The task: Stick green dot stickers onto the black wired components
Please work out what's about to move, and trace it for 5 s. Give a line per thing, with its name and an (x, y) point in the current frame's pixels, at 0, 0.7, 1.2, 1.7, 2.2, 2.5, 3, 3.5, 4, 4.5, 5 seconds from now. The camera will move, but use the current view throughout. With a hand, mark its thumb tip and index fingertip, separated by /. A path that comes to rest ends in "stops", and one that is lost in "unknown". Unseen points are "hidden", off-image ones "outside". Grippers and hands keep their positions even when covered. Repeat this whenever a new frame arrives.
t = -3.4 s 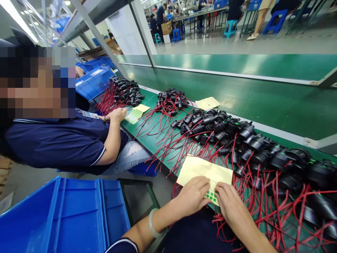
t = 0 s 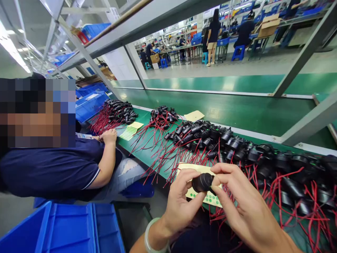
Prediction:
black component with red wires: (203, 183) (201, 179) (200, 180) (198, 180) (198, 181) (198, 181) (193, 179) (195, 179) (194, 184) (196, 186) (197, 184)
green dot sticker: hidden hidden hidden hidden (204, 182) (203, 182) (201, 182) (200, 180) (195, 191) (198, 191) hidden
left hand: (205, 193)/(204, 177) (200, 188)/(200, 174) (198, 188)/(198, 174) (197, 188)/(195, 175) (198, 190)/(195, 177) (194, 188)/(194, 179) (191, 187)/(190, 175) (192, 187)/(192, 175) (193, 191)/(198, 195) (192, 193)/(201, 193) (196, 192)/(204, 186)
right hand: (217, 186)/(211, 188) (215, 183)/(208, 180) (215, 183)/(208, 182) (217, 195)/(202, 182) (218, 197)/(207, 188) (212, 198)/(204, 186) (209, 200)/(201, 185) (208, 196)/(199, 184) (210, 203)/(196, 194) (215, 206)/(201, 198) (210, 207)/(201, 192)

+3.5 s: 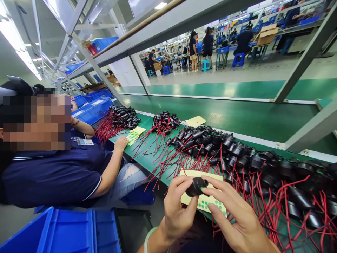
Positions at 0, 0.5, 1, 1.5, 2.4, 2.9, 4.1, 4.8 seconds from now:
black component with red wires: (196, 186) (196, 193) (198, 194) (199, 192) (198, 194) (196, 192) (161, 141) (189, 135)
green dot sticker: (202, 188) (197, 200) (200, 200) hidden hidden (197, 193) (163, 135) hidden
left hand: (194, 195)/(194, 183) (195, 200)/(200, 204) (194, 202)/(203, 201) (198, 201)/(206, 195) (197, 202)/(202, 195) (194, 199)/(198, 190) (165, 143)/(163, 136) (192, 137)/(191, 132)
right hand: (210, 205)/(201, 192) (212, 212)/(198, 203) (218, 216)/(203, 207) (212, 216)/(203, 201) (210, 215)/(199, 200) (211, 214)/(204, 194) (216, 203)/(210, 193) (221, 192)/(216, 189)

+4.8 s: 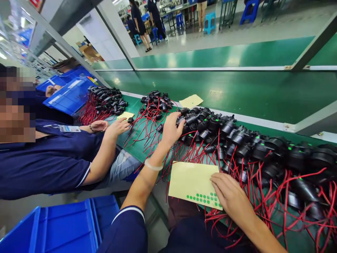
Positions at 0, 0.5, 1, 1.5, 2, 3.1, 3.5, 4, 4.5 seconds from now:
left hand: (184, 123)/(183, 117) (204, 202)/(202, 179) stops
right hand: (215, 185)/(210, 181) (216, 196)/(210, 194) (213, 196)/(211, 194) (213, 198)/(210, 193) (212, 194)/(210, 196) (215, 193)/(212, 195) (219, 194)/(208, 192) (213, 193)/(211, 195) (218, 194)/(207, 192)

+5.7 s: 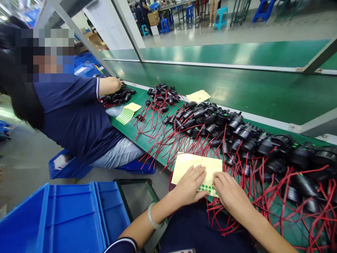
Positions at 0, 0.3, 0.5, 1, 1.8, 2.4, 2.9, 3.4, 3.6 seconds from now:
right hand: (215, 184)/(213, 186) (214, 185)/(212, 185) (218, 184)/(211, 185) (218, 184)/(214, 185) (219, 185)/(214, 186) (220, 189)/(217, 184) (218, 188)/(216, 188) (218, 185)/(216, 187) (217, 185)/(217, 187)

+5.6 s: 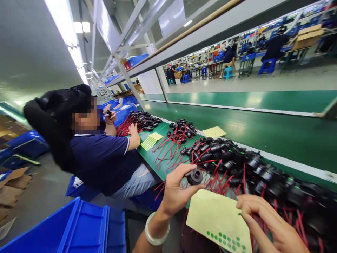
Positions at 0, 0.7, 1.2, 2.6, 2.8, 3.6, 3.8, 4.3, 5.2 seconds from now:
black component with red wires: (194, 176) (221, 210) (225, 219) (222, 218) (224, 215) (208, 141) (208, 141) hidden hidden
green dot sticker: (240, 214) (247, 229) hidden (230, 224) hidden hidden hidden hidden hidden
left hand: (204, 186)/(198, 170) (228, 223)/(222, 193) (232, 230)/(233, 205) (228, 229)/(230, 205) (228, 225)/(233, 204) (209, 143)/(208, 138) (211, 145)/(209, 138) (234, 250)/(231, 226) (236, 252)/(231, 224)
right hand: (245, 214)/(242, 213) (253, 228)/(250, 231) (242, 230)/(235, 229) (242, 239)/(232, 227) (243, 238)/(231, 224) (262, 234)/(254, 223) (261, 236)/(255, 232) (244, 239)/(239, 238) (241, 237)/(238, 238)

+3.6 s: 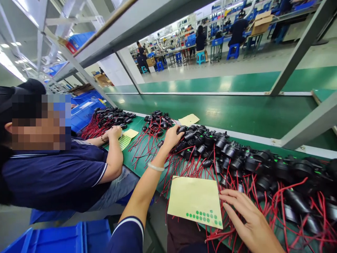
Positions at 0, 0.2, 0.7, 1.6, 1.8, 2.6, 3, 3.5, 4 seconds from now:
yellow sheet of green dot stickers: (195, 201) (195, 201) (195, 201) (195, 201) (195, 201) (195, 201) (190, 200) (190, 198) (191, 194)
left hand: (182, 131)/(181, 127) (184, 134)/(181, 127) (208, 222)/(205, 202) (209, 223)/(205, 201) (209, 222)/(205, 201) (204, 221)/(205, 218) (204, 227)/(207, 237) (201, 223)/(203, 226) (204, 219)/(204, 226)
right hand: (226, 205)/(220, 197) (226, 205)/(222, 203) (215, 211)/(212, 211) (213, 210)/(211, 210) (214, 207)/(210, 208) (217, 214)/(219, 201) (213, 212)/(211, 203) (207, 223)/(204, 220) (207, 220)/(205, 214)

